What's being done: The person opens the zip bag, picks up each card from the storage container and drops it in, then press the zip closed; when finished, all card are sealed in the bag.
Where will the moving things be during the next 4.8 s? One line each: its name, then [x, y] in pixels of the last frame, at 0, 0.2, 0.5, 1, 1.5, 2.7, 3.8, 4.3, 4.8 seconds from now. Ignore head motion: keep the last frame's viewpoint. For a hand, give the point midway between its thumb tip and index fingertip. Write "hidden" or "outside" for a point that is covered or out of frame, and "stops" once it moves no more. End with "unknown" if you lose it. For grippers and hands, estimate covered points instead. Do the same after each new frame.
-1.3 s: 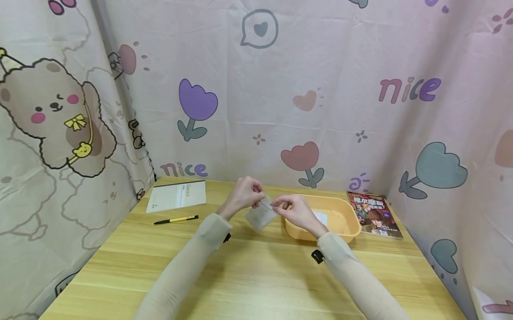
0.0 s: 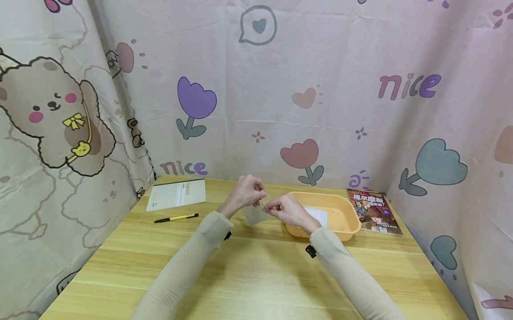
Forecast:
white paper card: [317, 216] [317, 216] [317, 216] [317, 216] [317, 216] [317, 216] [314, 217] [313, 213] [310, 205]
right hand: [261, 212] [262, 208] [266, 202] [278, 203] [296, 202] [313, 214] [312, 214] [315, 204] [317, 197]

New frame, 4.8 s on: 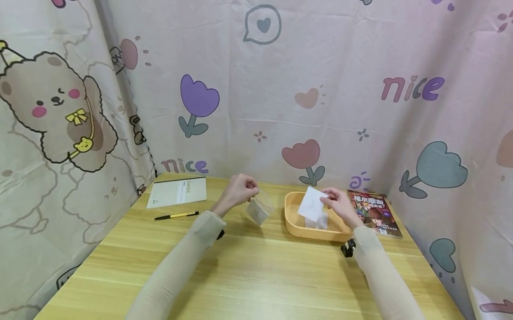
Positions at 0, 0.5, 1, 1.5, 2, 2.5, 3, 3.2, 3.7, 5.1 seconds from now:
white paper card: [313, 204] [304, 201] [291, 195] [285, 189] [283, 187] [281, 189] [274, 195] [272, 198] [265, 205] [259, 211]
right hand: [318, 197] [311, 195] [301, 192] [295, 186] [293, 184] [290, 187] [283, 192] [279, 194] [272, 200] [261, 204]

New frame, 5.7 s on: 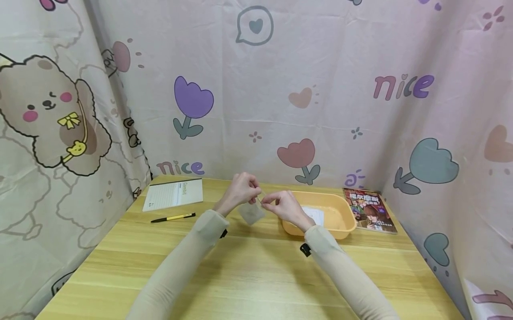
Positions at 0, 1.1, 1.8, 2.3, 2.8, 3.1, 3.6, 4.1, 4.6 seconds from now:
right hand: [257, 206] [279, 196] [302, 199] [310, 207] [311, 214] stops

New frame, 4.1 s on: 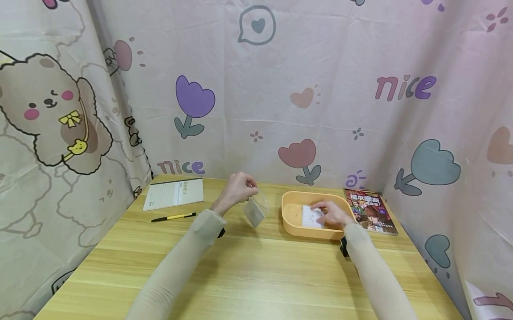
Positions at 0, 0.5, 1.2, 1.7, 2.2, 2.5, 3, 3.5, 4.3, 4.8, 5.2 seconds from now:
white paper card: [313, 217] [313, 215] [309, 209] [301, 202] [290, 197] [288, 189] [281, 184] [277, 190] [267, 202] [262, 208] [260, 210]
right hand: [311, 218] [311, 215] [311, 200] [306, 193] [299, 189] [299, 185] [292, 183] [286, 188] [274, 196] [268, 202] [264, 205]

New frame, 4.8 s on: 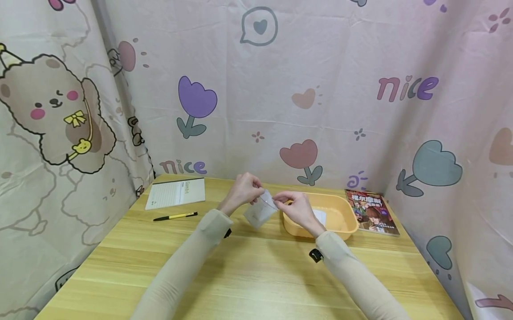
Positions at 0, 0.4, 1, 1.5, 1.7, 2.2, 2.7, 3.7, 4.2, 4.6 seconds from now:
right hand: [269, 202] [265, 205] [262, 207] [261, 209] [260, 208] [261, 207] [270, 200] [308, 206] [316, 207] [315, 215]

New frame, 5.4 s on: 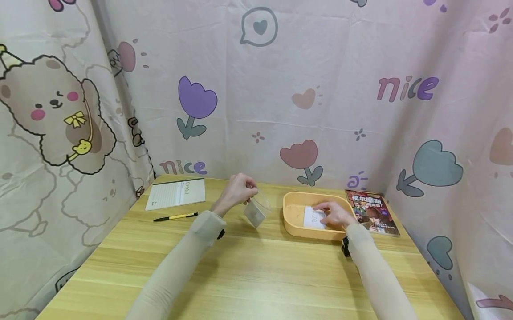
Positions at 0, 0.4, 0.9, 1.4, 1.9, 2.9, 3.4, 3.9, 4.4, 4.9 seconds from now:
white paper card: [314, 218] [314, 216] [314, 214] [311, 204] [304, 199] [287, 196] [283, 189] [277, 190] [269, 199] [263, 206]
right hand: [314, 219] [314, 218] [315, 208] [316, 194] [311, 190] [298, 192] [296, 187] [289, 190] [277, 197] [270, 202]

